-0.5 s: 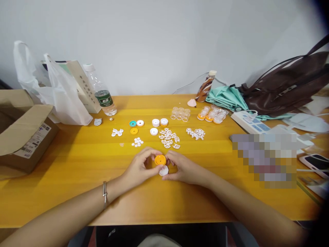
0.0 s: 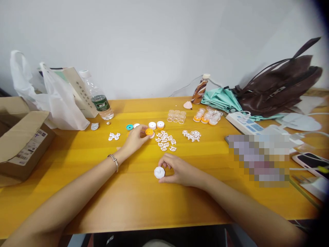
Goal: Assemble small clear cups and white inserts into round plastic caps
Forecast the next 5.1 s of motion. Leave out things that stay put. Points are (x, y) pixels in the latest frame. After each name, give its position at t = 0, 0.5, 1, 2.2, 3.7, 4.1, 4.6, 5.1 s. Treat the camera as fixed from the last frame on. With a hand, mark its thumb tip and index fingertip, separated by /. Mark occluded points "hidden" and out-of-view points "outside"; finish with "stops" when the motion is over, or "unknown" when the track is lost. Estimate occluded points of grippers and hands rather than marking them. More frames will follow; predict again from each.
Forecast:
pile of white perforated inserts: (165, 141) (165, 141) (165, 141) (170, 146) stops
left hand: (152, 135)/(149, 130) (153, 133)/(155, 124) (154, 129)/(153, 122) (157, 146)/(162, 143) (158, 173)/(156, 175) (145, 155)/(146, 156) (153, 163)/(158, 162) (153, 165)/(156, 163)
right hand: (161, 182)/(161, 170) (161, 182)/(161, 170) (161, 182)/(161, 170) (161, 182)/(162, 170) (163, 178)/(162, 172) (163, 177)/(163, 171) (163, 177)/(162, 170) (163, 174)/(163, 168)

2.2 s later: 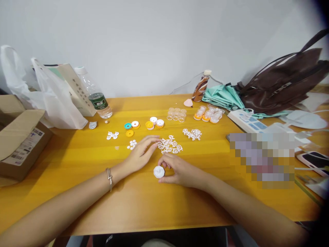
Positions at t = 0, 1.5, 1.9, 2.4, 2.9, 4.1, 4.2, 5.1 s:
left hand: (155, 145)/(161, 142) (157, 173)/(155, 175) (144, 154)/(145, 156) (151, 163)/(157, 162) (152, 164)/(155, 163) (158, 173)/(161, 164) (159, 173)/(163, 165) (157, 164)/(157, 163)
right hand: (160, 182)/(161, 170) (162, 178)/(161, 172) (162, 177)/(162, 171) (162, 177)/(161, 170) (162, 174)/(162, 167) (159, 176)/(162, 164) stops

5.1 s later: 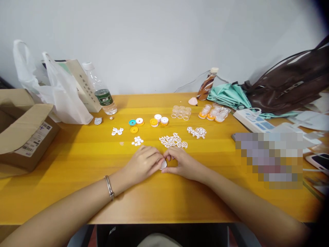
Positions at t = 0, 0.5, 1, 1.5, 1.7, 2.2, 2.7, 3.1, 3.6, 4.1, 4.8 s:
large white disc with center hole: (163, 164) (164, 161) (164, 161) (164, 161) (160, 156) (158, 156) (160, 158) (162, 156) stops
pile of white perforated inserts: (173, 141) (173, 141) (173, 141) (173, 141) (169, 140) (181, 136) stops
pile of small white inserts: (197, 132) (197, 132) (208, 133) stops
left hand: (162, 160)/(162, 159) (144, 143)/(144, 144) (143, 142)/(143, 143) (144, 142)/(144, 143) (144, 142)/(144, 143) (143, 142)/(144, 143) (155, 155)/(157, 153) (159, 159)/(160, 157) (158, 158)/(159, 156) (157, 157)/(157, 157) (159, 159)/(159, 157)
right hand: (162, 171)/(166, 162) (182, 138)/(180, 137) (198, 128)/(195, 123) (162, 150)/(157, 140) (158, 147)/(152, 140) (172, 137)/(166, 132) (156, 166)/(157, 155) (156, 165)/(161, 152) (155, 167)/(162, 157) (162, 161)/(162, 157) (162, 162)/(163, 158)

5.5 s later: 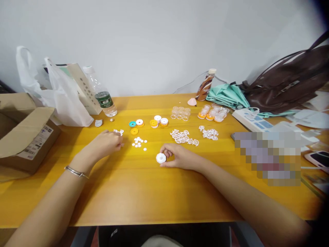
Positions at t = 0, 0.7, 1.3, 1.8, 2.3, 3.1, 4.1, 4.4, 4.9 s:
large white disc with center hole: (161, 158) (161, 159) (161, 159) (150, 139) (133, 131) stops
small white disc: hidden hidden hidden (161, 159) (161, 159) (161, 159) (117, 126) (118, 130) (118, 129)
small clear plastic cup: hidden hidden hidden (219, 115) (219, 116) (189, 137) (171, 156) (171, 156) (164, 156)
round cap with white inserts: hidden hidden hidden (219, 118) (218, 119) (188, 140) (170, 158) (169, 158) (164, 158)
left hand: (119, 144)/(117, 147) (158, 168)/(157, 153) (162, 165)/(160, 157) (150, 145)/(149, 138) (136, 132)/(133, 131) (155, 158)/(160, 153) (117, 125)/(117, 126) (119, 128)/(118, 130) (145, 146)/(145, 139)
right hand: (162, 166)/(162, 156) (163, 171)/(164, 155) (172, 146)/(173, 144) (218, 118)/(222, 109) (215, 119)/(217, 112) (190, 140)/(187, 129) (172, 163)/(167, 154) (171, 163)/(167, 154) (162, 165)/(164, 156)

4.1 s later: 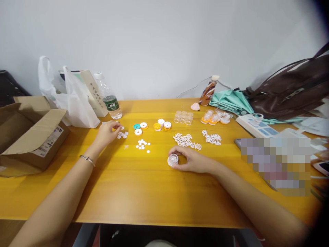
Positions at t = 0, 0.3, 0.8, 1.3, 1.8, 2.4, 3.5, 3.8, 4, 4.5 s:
small clear plastic cup: (174, 159) (173, 159) (167, 159) (164, 161) (166, 159) (168, 160) (163, 160) stops
round cap with white inserts: (172, 161) (172, 161) (166, 161) (163, 163) (164, 161) (166, 162) (162, 162) stops
left hand: (122, 127)/(122, 128) (124, 130)/(122, 131) (149, 149)/(149, 141) (166, 172)/(160, 163) (164, 169)/(160, 162) (164, 171)/(166, 149) (160, 166)/(161, 163) (164, 169)/(160, 162) (165, 169)/(160, 162) (163, 167)/(159, 161)
right hand: (174, 166)/(170, 157) (174, 166)/(169, 157) (165, 167)/(167, 159) (162, 173)/(165, 160) (160, 166)/(165, 159) (162, 166)/(166, 159) (161, 164)/(160, 158) (157, 170)/(162, 151) (158, 165)/(163, 155) (162, 165)/(161, 156)

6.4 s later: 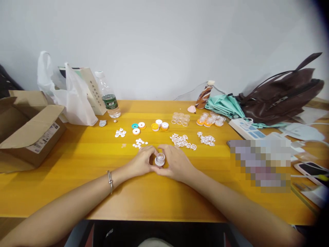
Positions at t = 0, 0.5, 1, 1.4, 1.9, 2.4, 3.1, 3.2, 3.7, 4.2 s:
small clear plastic cup: (160, 158) (161, 159) (160, 160) (161, 159) (175, 135) (174, 122) stops
left hand: (159, 166)/(156, 159) (160, 166)/(157, 160) (159, 166)/(156, 160) (159, 166)/(158, 159) (162, 169)/(158, 159) (162, 170)/(158, 160) (163, 171)/(159, 160) (163, 171)/(158, 160) (163, 175)/(159, 161) (160, 174)/(162, 159)
right hand: (156, 165)/(159, 154) (158, 161)/(158, 156) (156, 162)/(158, 156) (158, 161)/(157, 154) (174, 137)/(180, 128) (176, 125)/(177, 121) (163, 171)/(162, 157) (163, 174)/(162, 159) (163, 171)/(163, 161) (162, 174)/(160, 157)

